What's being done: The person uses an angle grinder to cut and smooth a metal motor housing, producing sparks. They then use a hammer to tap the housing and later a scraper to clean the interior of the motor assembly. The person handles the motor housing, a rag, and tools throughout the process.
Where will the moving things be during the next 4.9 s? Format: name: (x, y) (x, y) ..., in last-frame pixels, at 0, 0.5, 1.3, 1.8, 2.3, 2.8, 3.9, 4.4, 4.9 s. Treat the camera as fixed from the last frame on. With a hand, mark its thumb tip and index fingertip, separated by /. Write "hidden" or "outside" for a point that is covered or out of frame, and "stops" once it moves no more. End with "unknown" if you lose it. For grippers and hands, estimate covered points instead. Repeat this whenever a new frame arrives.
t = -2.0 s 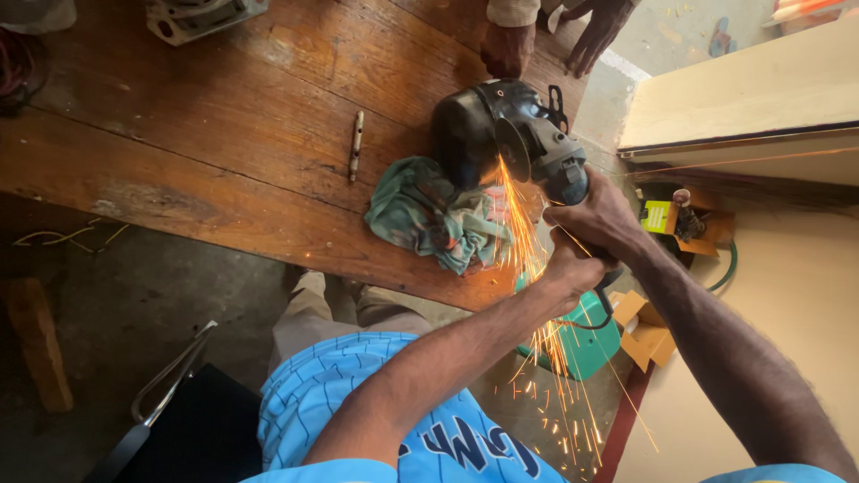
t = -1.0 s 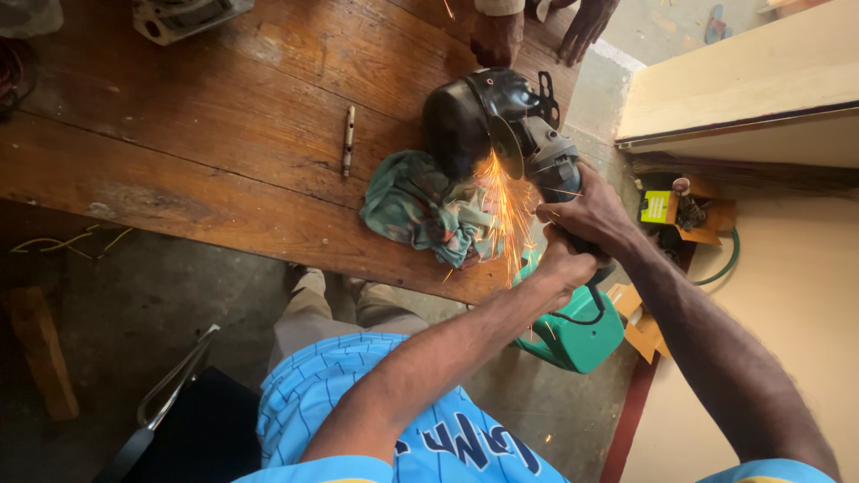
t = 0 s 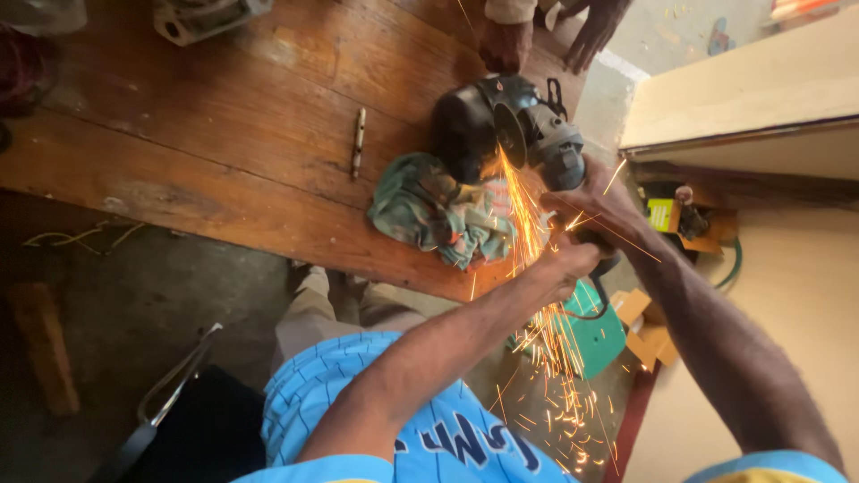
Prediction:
black and grey corded angle grinder: (562, 169) (567, 173) (561, 182) (561, 184) (560, 188) (558, 192) (577, 249) (560, 323) (560, 305)
left hand: (623, 243)/(619, 221) (629, 246)/(627, 226) (613, 263)/(597, 231) (614, 260)/(599, 228) (621, 261)/(606, 232) (619, 262)/(604, 232) (585, 324)/(554, 273) (533, 392)/(515, 341) (552, 373)/(527, 330)
right hand: (547, 203)/(559, 180) (550, 206)/(562, 182) (540, 219)/(555, 186) (539, 218)/(555, 190) (545, 221)/(562, 191) (541, 224)/(560, 192) (549, 267)/(573, 246) (534, 330)/(550, 323) (536, 314)/(554, 302)

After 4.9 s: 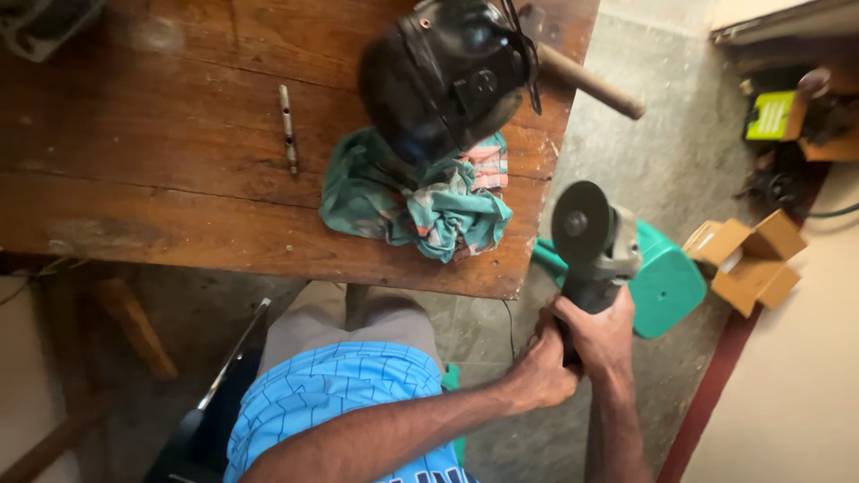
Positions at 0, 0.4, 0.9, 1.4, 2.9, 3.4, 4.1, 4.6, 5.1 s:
black and grey corded angle grinder: (592, 282) (581, 162) (580, 118) (586, 116) (587, 115) (587, 115) (585, 121) (648, 215) (654, 419)
left hand: (582, 361)/(555, 307) (657, 266)/(625, 212) (680, 217)/(654, 173) (682, 218)/(656, 178) (681, 222)/(662, 180) (679, 222)/(651, 183) (675, 226)/(644, 185) (605, 315)/(582, 242) (463, 350)/(463, 319)
right hand: (556, 299)/(583, 279) (552, 215)/(575, 160) (555, 177)/(582, 118) (559, 175)/(583, 118) (562, 179)/(586, 130) (562, 176)/(586, 127) (559, 180)/(584, 128) (588, 245)/(607, 224) (643, 404)/(650, 388)

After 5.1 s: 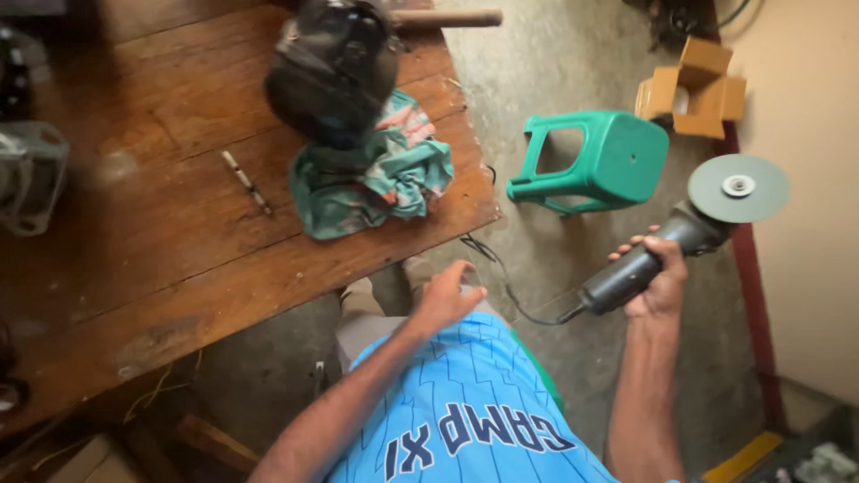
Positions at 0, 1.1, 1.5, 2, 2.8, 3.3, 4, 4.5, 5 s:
black and grey corded angle grinder: (671, 246) (719, 143) (672, 141) (538, 203) (360, 361) (259, 403) (161, 417) (149, 391) (143, 341)
left hand: (489, 287)/(476, 265) (440, 158)/(442, 156) (589, 173)/(585, 165) (523, 257)/(524, 246) (443, 372)/(406, 354) (354, 386)/(323, 388) (258, 418)/(231, 424) (245, 410)/(227, 404) (239, 377)/(215, 374)
right hand: (654, 239)/(655, 226) (701, 148)/(698, 133) (663, 146)/(651, 137) (540, 212)/(508, 198) (378, 402)/(346, 378) (426, 238)/(415, 238) (470, 271)/(469, 270) (474, 321)/(476, 320) (469, 306)/(469, 302)

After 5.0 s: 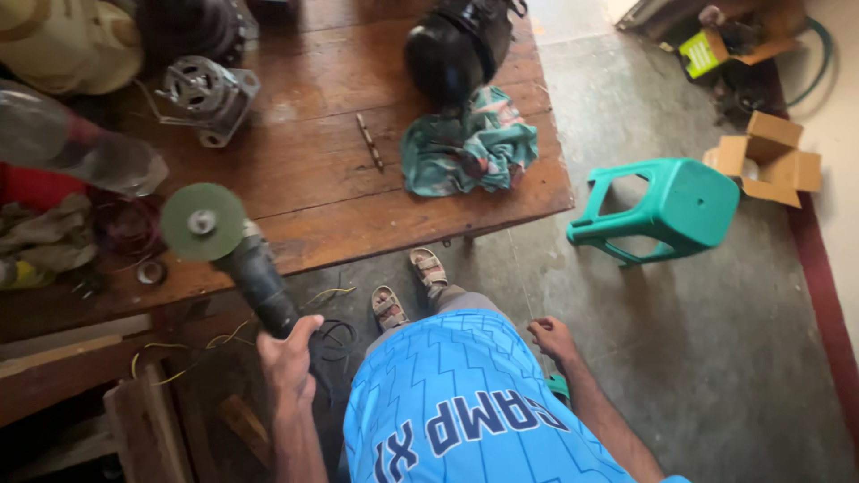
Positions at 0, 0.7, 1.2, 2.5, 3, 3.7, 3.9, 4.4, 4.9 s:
black and grey corded angle grinder: (250, 266) (262, 280) (263, 285) (273, 282) (280, 279) (264, 214) (252, 197) (246, 202) (247, 202)
left hand: (315, 318)/(294, 315) (324, 325)/(308, 321) (326, 329)/(311, 327) (329, 326)/(312, 326) (332, 325)/(314, 321) (296, 259)/(244, 246) (276, 247)/(225, 226) (244, 254)/(209, 225) (247, 250)/(209, 236)
right hand: (526, 319)/(526, 318) (535, 318)/(534, 318) (535, 319)/(535, 319) (542, 325)/(542, 324) (539, 325)/(541, 324) (565, 338)/(565, 338) (573, 354)/(575, 355) (569, 359)/(573, 355) (572, 366)/(579, 359)

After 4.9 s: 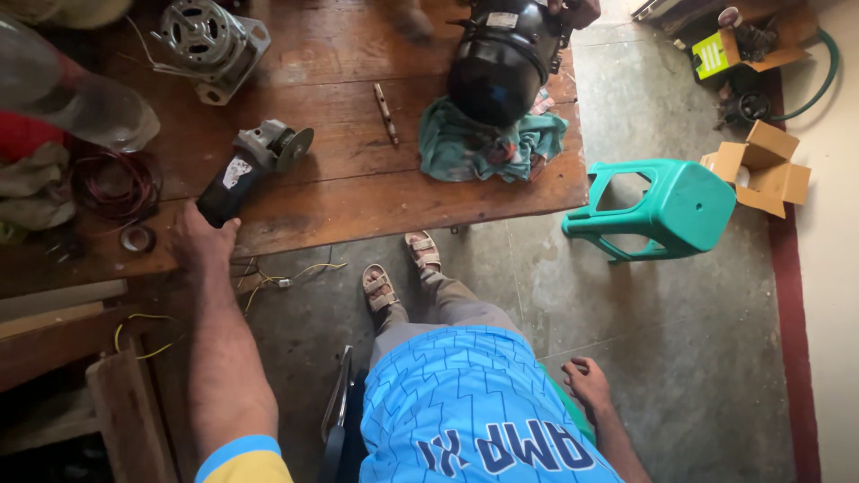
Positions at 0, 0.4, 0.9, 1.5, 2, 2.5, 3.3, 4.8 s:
left hand: (239, 219)/(198, 201) (241, 219)/(178, 190) (237, 230)/(174, 199) (247, 254)/(185, 252) (382, 286)/(349, 272) (339, 317)/(313, 305) (337, 316)/(311, 304) (326, 310)/(297, 299)
right hand: (561, 358)/(567, 352) (553, 361)/(561, 354) (552, 361)/(559, 354) (569, 233)/(571, 228) (551, 35)/outside (525, 190)/(543, 166) (548, 191)/(565, 177) (535, 227)/(550, 215)

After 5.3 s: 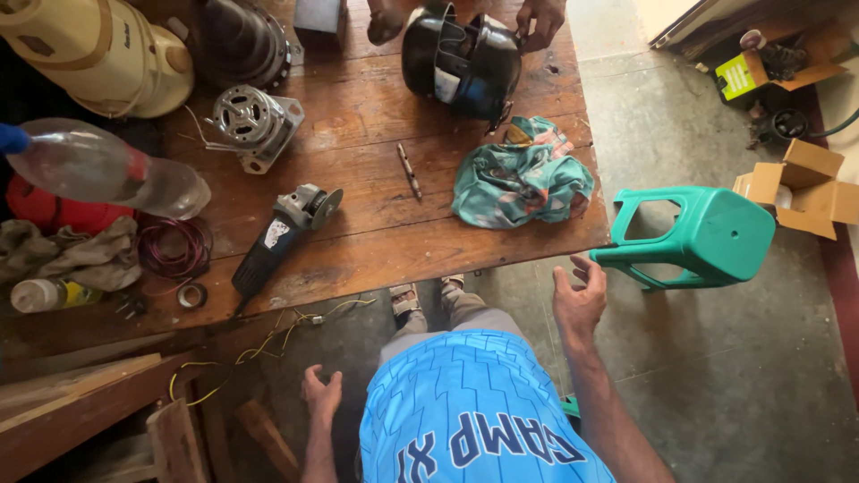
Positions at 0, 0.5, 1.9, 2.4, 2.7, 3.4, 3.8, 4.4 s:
left hand: (343, 362)/(316, 352) (353, 356)/(328, 346) (368, 355)/(345, 347) (368, 347)/(343, 340) (372, 343)/(347, 335) (373, 335)/(353, 327) (416, 247)/(410, 236) (486, 145)/(486, 148)
right hand: (558, 269)/(574, 257) (563, 269)/(578, 256) (565, 256)/(578, 244) (567, 253)/(581, 242) (574, 260)/(590, 250) (584, 298)/(601, 289) (606, 235)/(617, 230) (570, 103)/(571, 94)

